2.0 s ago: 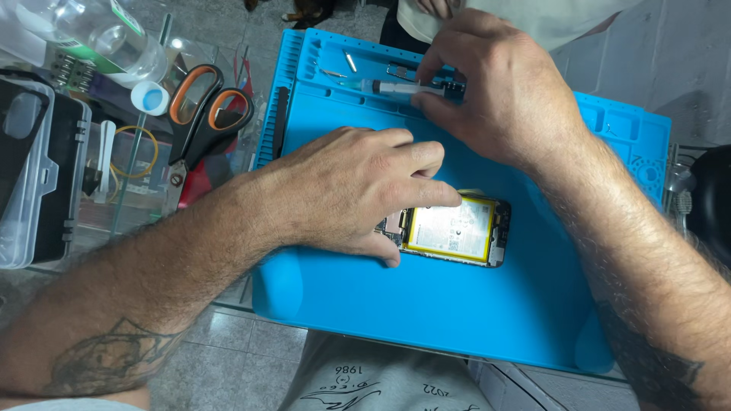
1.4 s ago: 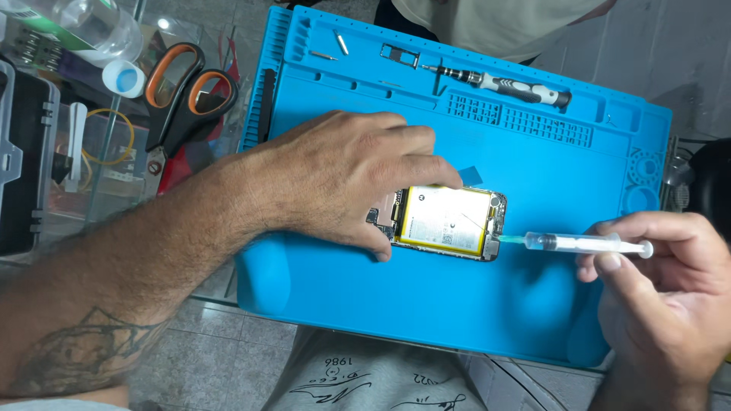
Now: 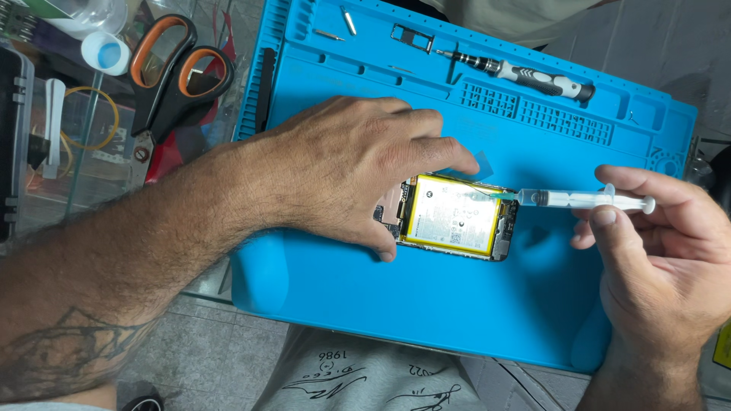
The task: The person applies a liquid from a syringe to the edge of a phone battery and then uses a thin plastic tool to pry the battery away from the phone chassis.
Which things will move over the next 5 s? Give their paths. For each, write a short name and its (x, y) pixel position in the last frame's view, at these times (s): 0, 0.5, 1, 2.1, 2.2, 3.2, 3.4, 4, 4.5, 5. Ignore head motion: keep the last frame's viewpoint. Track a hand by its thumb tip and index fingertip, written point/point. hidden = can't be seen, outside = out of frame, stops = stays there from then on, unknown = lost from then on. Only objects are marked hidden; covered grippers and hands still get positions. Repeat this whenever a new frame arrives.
clear syringe with bent needle: (577, 200) (576, 199) (575, 198) (574, 198) (575, 197) (574, 198) (574, 199) (619, 203) (554, 174) hidden
thin translucent plastic pry tool: (482, 164) (482, 164) (482, 164) (482, 164) (482, 164) (482, 164) (482, 164) (482, 164) (482, 164) (453, 169)
left hand: (384, 267)/(467, 167) (383, 265)/(466, 165) (385, 266)/(467, 165) (385, 265)/(467, 161) (385, 265)/(467, 161) (383, 266)/(467, 161) (384, 267)/(468, 162) (386, 265)/(466, 164) (384, 261)/(465, 172) (385, 264)/(421, 164)
right hand: (599, 200)/(611, 166) (595, 199)/(613, 166) (595, 198)/(611, 167) (596, 198)/(610, 167) (597, 198)/(609, 166) (597, 199)/(609, 168) (598, 200)/(608, 169) (654, 207)/(660, 183) (579, 192)/(587, 170) (468, 184)/(465, 164)

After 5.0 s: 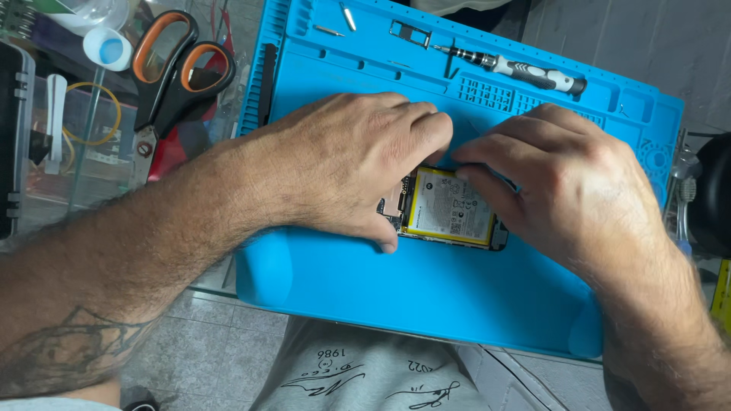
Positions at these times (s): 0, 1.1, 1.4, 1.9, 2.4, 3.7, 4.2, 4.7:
left hand: (386, 257)/(422, 158) (387, 259)/(418, 163) (388, 255)/(419, 164) (388, 256)/(422, 161) (392, 254)/(413, 147) (403, 255)/(409, 160) stops
right hand: (467, 177)/(463, 158) (469, 171)/(462, 170) (469, 166)/(460, 172) (463, 169)/(459, 169) (463, 176)/(463, 165) (464, 166)/(468, 163) (464, 163)/(464, 163) (459, 159)/(460, 161)

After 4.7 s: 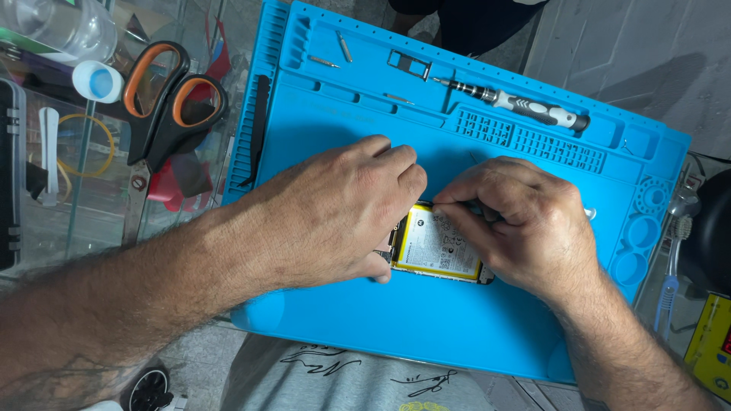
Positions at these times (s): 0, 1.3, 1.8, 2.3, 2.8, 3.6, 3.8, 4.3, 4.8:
opened phone with yellow-edged battery: (419, 237) (421, 237) (422, 237) (395, 228) stops
thin translucent plastic pry tool: (432, 204) (439, 204) (454, 201) (420, 198) (414, 196) stops
left hand: (385, 287)/(402, 195) (390, 280)/(395, 189) (381, 276)/(393, 194) (354, 267)/(378, 187) (358, 259)/(382, 178) (358, 255)/(378, 184) (359, 255)/(380, 178) (357, 252)/(380, 174) (354, 249)/(375, 178)
right hand: (444, 200)/(445, 202) (455, 204)/(449, 203) (473, 198)/(458, 193) (433, 202)/(429, 191) (429, 193)/(426, 193) (429, 193)/(420, 190) (428, 194)/(423, 192) (421, 195)/(423, 194) (425, 193)/(428, 199)

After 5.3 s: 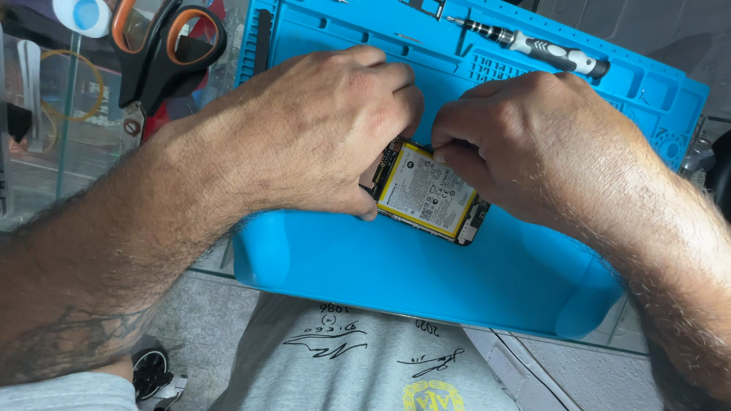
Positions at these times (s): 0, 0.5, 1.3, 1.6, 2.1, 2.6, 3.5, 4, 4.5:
thin translucent plastic pry tool: (432, 151) (430, 151) (432, 150) (435, 152) (439, 154) (447, 153) (454, 162) (459, 165) (466, 169)
right hand: (444, 142)/(447, 151) (441, 142)/(453, 146) (439, 143)/(448, 146) (443, 149)/(446, 144) (448, 149)/(457, 153) (464, 151)/(464, 158) (470, 162)/(469, 159) (473, 165)/(476, 159) (480, 164)/(482, 163)

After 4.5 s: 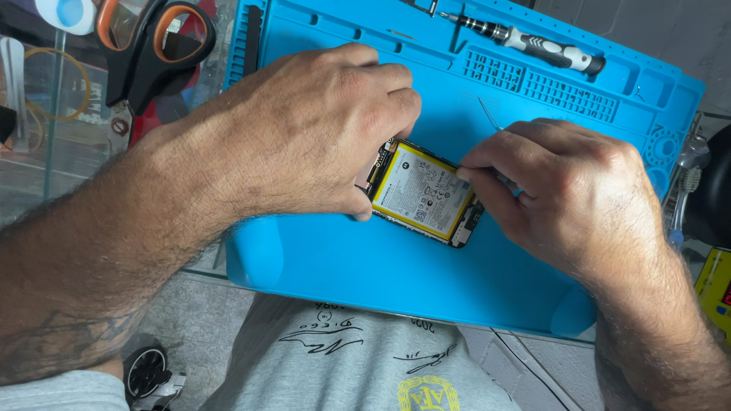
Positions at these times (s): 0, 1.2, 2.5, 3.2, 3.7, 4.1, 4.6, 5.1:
opened phone with yellow-edged battery: (402, 184) (406, 184) (417, 197) (417, 197) (404, 189) stops
thin translucent plastic pry tool: (458, 169) (510, 172) (525, 142) (526, 143) (454, 140) (447, 156) stops
left hand: (366, 217)/(390, 133) (367, 218)/(393, 130) (405, 282)/(476, 169) (454, 151)/(389, 136) (356, 214)/(401, 131) (351, 216)/(398, 133) stops
right hand: (473, 164)/(475, 163) (527, 166)/(539, 170) (539, 149)/(550, 155) (544, 152)/(555, 141) (475, 142)/(494, 135) (466, 153)/(486, 166) (459, 154)/(480, 171) (467, 148)/(483, 172)

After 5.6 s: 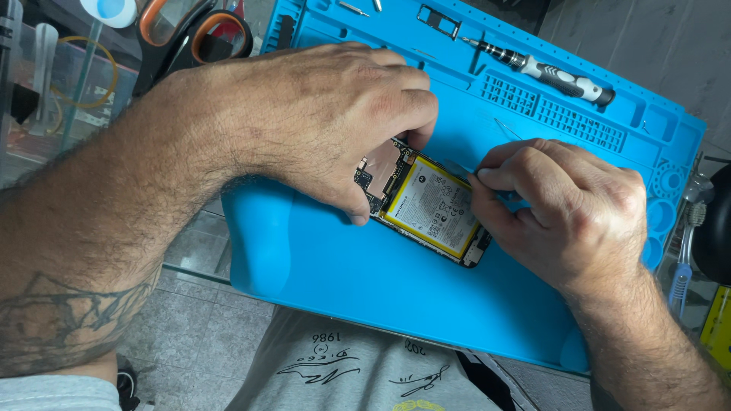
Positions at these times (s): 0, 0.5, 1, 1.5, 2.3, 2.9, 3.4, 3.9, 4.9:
thin translucent plastic pry tool: (457, 169) (448, 171) (453, 170) (452, 169) (454, 173) (454, 176) (452, 172) (454, 168) (436, 168)
right hand: (481, 163)/(498, 187) (463, 170)/(470, 167) (474, 161)/(487, 179) (468, 165)/(486, 182) (469, 168)/(484, 183) (473, 178)/(474, 178) (465, 177)/(472, 173) (467, 173)/(465, 169) (448, 174)/(449, 170)

